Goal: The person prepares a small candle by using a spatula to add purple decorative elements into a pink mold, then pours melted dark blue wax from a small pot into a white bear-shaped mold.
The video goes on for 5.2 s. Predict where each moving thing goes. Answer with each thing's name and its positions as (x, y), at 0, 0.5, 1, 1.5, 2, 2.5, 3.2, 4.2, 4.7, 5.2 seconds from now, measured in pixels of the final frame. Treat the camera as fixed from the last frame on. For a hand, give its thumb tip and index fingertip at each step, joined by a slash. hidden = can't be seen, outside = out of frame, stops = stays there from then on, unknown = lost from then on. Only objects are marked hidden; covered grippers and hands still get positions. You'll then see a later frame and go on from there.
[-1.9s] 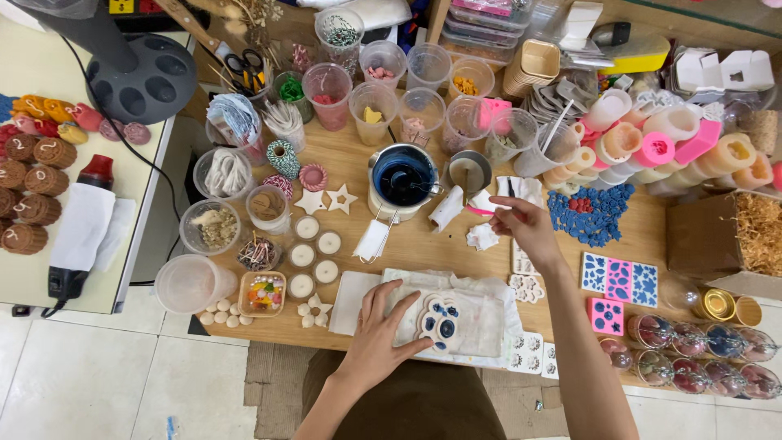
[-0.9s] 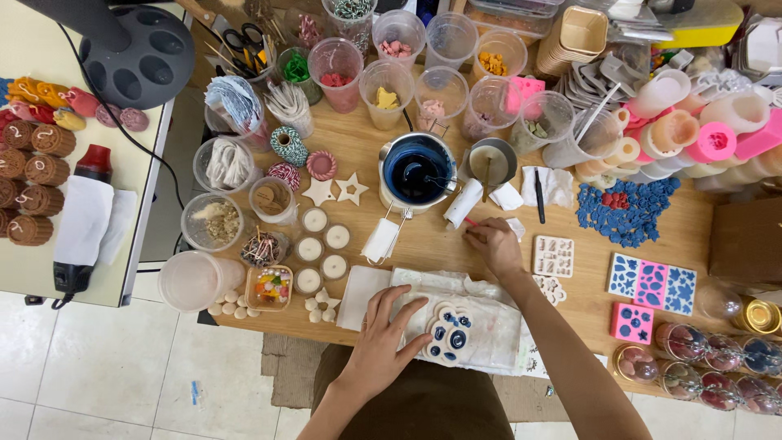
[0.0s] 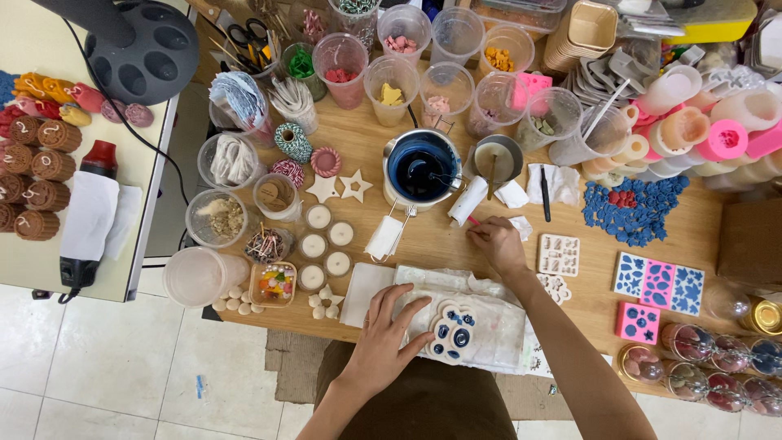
small pink spatula: (474, 221) (482, 221) (487, 223) (478, 227) (482, 222) (508, 232) (492, 241) (502, 243) (490, 250) (487, 250)
left hand: (433, 338)/(426, 301) (431, 338)/(426, 300) (433, 340)/(426, 302) (433, 338)/(426, 299) (433, 338)/(427, 298) (438, 298)/(437, 286) (473, 240)/(471, 237) (482, 243)/(479, 236) (467, 244)/(466, 243) (473, 247)/(471, 241)
right hand: (471, 235)/(474, 230) (485, 237)/(487, 231) (489, 242)/(492, 233) (483, 243)/(484, 236) (485, 240)/(487, 235) (518, 249)/(514, 237) (499, 255)/(502, 258) (511, 253)/(508, 257) (501, 261)/(502, 261) (497, 261)/(498, 263)

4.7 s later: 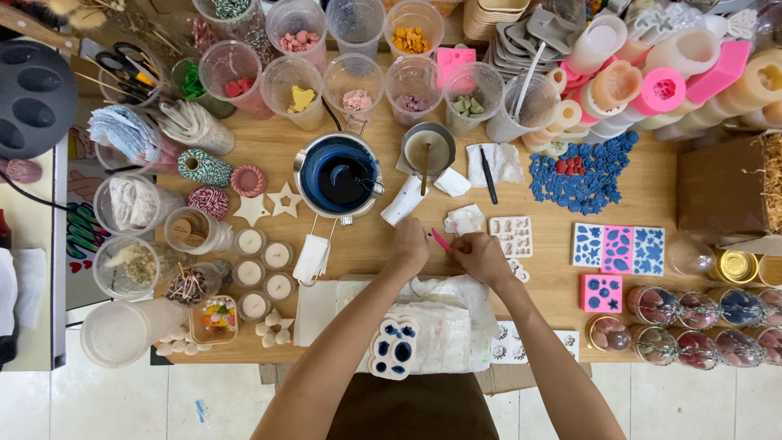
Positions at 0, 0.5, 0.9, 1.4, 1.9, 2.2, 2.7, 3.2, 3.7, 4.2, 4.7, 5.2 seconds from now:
small pink spatula: (441, 241) (438, 241) (440, 243) (431, 247) (440, 234) (454, 227) (441, 215) (414, 230) (411, 232) (431, 233) (448, 241) (426, 250)
left hand: (422, 233)/(421, 233) (427, 237)/(424, 232) (420, 239)/(420, 229) (424, 250)/(419, 233) (418, 252)/(409, 235) (435, 251)/(420, 248) (390, 246)/(383, 253) (395, 245)/(396, 240) (402, 251)/(402, 244) (405, 250)/(404, 242) (414, 251)/(412, 240) (414, 249)/(414, 246)
right hand: (454, 251)/(456, 250) (449, 252)/(452, 254) (449, 252)/(452, 250) (442, 258)/(443, 258) (449, 247)/(449, 234) (460, 240)/(460, 229) (435, 233)/(437, 214) (412, 245)/(417, 227) (410, 241)/(413, 230) (427, 244)/(427, 243) (449, 246)/(452, 243) (439, 250)/(446, 248)

